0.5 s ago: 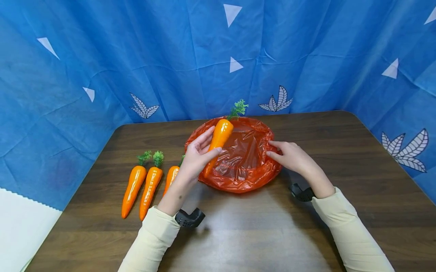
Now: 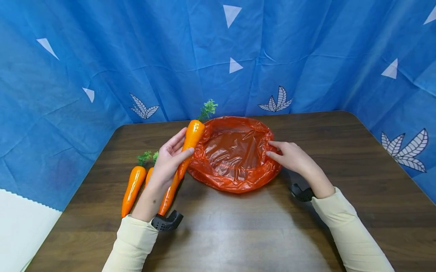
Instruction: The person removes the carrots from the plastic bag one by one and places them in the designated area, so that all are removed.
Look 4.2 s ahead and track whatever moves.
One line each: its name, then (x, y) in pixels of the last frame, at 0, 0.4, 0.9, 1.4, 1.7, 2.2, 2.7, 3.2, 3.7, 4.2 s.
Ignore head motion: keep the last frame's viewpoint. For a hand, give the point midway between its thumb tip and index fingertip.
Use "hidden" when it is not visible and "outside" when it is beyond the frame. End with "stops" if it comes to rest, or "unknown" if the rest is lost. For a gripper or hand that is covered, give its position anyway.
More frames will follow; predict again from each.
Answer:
orange toy carrot: (190, 143) (169, 151) (142, 161) (112, 175) (111, 181) (113, 185) (117, 185) stops
left hand: (188, 138) (166, 147) (139, 157) (109, 170) (105, 176) (108, 181) (112, 181) stops

